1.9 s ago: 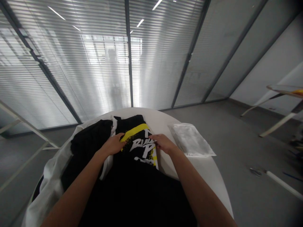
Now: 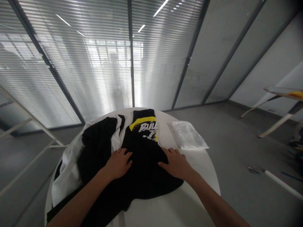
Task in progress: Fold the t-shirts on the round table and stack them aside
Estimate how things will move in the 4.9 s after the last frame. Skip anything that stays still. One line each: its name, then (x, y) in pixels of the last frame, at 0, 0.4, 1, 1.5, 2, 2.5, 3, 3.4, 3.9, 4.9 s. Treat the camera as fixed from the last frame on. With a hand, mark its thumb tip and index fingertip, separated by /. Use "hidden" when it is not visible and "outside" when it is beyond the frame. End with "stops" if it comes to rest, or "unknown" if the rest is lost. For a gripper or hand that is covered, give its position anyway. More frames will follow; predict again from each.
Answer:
black t-shirt with yellow and white print: (146, 158) (146, 157) (147, 164) (147, 164) (146, 162) (146, 161) (148, 164) (152, 167) (152, 169) (151, 166)
left hand: (132, 161)/(133, 153) (141, 173)/(137, 158) (133, 178)/(139, 169) (131, 178)/(137, 170) (139, 182)/(138, 160) (135, 183)/(139, 172) (122, 196)/(129, 188) (136, 204)/(142, 200) (133, 221)/(142, 218) (133, 154)/(132, 157)
right hand: (160, 163)/(162, 149) (169, 163)/(172, 150) (173, 167)/(168, 165) (175, 168)/(174, 168) (154, 174)/(152, 180) (162, 216)/(151, 180) (184, 213)/(171, 205) (192, 217)/(187, 211) outside/(181, 219) (150, 160)/(146, 159)

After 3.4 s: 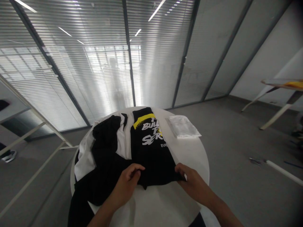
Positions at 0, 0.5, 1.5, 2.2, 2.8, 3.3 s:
black t-shirt with yellow and white print: (151, 148) (150, 149) (151, 151) (150, 151) (150, 158) (150, 163)
left hand: (139, 171)/(144, 170) (138, 181)/(144, 181) (136, 143)/(135, 145) (136, 143)/(134, 143) (137, 149)/(138, 151) (137, 143)/(135, 137)
right hand: (182, 179)/(177, 176) (185, 187)/(173, 181) (150, 145)/(146, 146) (159, 141)/(158, 135) (163, 147)/(159, 145) (160, 140)/(158, 136)

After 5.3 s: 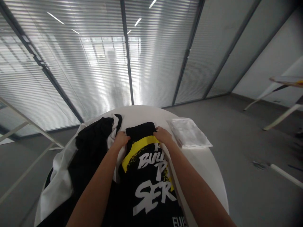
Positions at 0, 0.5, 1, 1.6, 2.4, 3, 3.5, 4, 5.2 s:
black t-shirt with yellow and white print: (147, 183) (148, 180) (145, 174) (143, 171) (143, 174) stops
left hand: (129, 138)/(129, 135) (129, 133)/(128, 131) (127, 128)/(127, 123) (128, 131)/(127, 132) (125, 136)/(128, 139) (135, 133)/(135, 128) (136, 137)/(135, 129) (139, 140)/(138, 130) (127, 133)/(124, 137)
right hand: (155, 132)/(155, 131) (153, 127)/(152, 126) (154, 123)/(155, 121) (153, 128)/(152, 121) (158, 132)/(154, 132) (152, 129)/(153, 126) (152, 130)/(154, 130) (157, 136)/(156, 130) (151, 130)/(153, 131)

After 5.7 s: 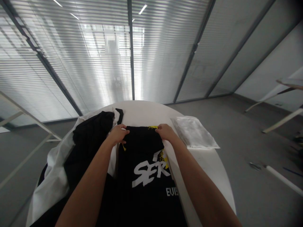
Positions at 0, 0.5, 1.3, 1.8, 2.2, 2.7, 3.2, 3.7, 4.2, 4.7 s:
black t-shirt with yellow and white print: (146, 175) (145, 165) (144, 164) (144, 169) (143, 170) (142, 170) (143, 169) (144, 170) (143, 166) (142, 145)
left hand: (131, 131)/(129, 129) (129, 123)/(127, 121) (124, 126)/(121, 124) (120, 129)/(121, 130) (138, 129)/(139, 125) (133, 130)/(130, 126) (126, 132)/(129, 127) (122, 134)/(126, 133) (125, 132)/(125, 129) (124, 121)/(124, 117)
right hand: (156, 130)/(157, 132) (159, 119)/(159, 118) (160, 123)/(160, 121) (163, 128)/(161, 129) (150, 126)/(149, 123) (147, 131)/(147, 125) (151, 131)/(151, 127) (156, 133)/(152, 129) (156, 130)/(153, 129) (158, 121)/(155, 118)

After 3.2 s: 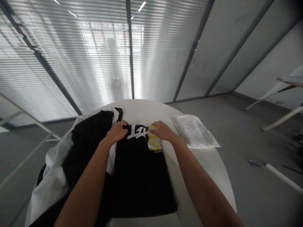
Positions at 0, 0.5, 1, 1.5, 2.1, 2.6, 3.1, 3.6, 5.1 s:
black t-shirt with yellow and white print: (143, 168) (143, 170) (143, 166) (141, 144) (143, 143) (144, 147) (143, 147) (144, 155) (145, 162)
left hand: (125, 131)/(129, 126) (122, 134)/(125, 132) (124, 131)/(124, 129) (124, 120)/(123, 116) (119, 130)/(122, 129) (137, 126)/(137, 125) (140, 133)/(139, 128) (133, 130)/(133, 128) (129, 131)/(131, 127)
right hand: (150, 130)/(151, 126) (155, 132)/(152, 128) (156, 129)/(153, 128) (158, 120)/(155, 117) (168, 129)/(160, 126) (155, 126)/(152, 123) (147, 132)/(146, 128) (157, 141)/(157, 140) (144, 146)/(141, 138)

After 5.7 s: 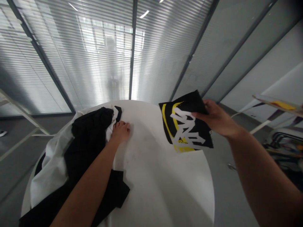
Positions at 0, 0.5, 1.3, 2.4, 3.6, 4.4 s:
black t-shirt with yellow and white print: (186, 122) (190, 132) (182, 130) (186, 131) stops
crumpled black t-shirt: (86, 146) (86, 146) (86, 146) (86, 146) (103, 168) (103, 161)
left hand: (127, 129)/(129, 126) (127, 129)/(129, 125) (128, 129)/(129, 125) (129, 134)/(130, 133) (134, 147)/(138, 144) (106, 113)/(104, 118)
right hand: (192, 113)/(195, 106) (195, 125)/(197, 122) (177, 131)/(176, 124) (152, 143)/(152, 136) stops

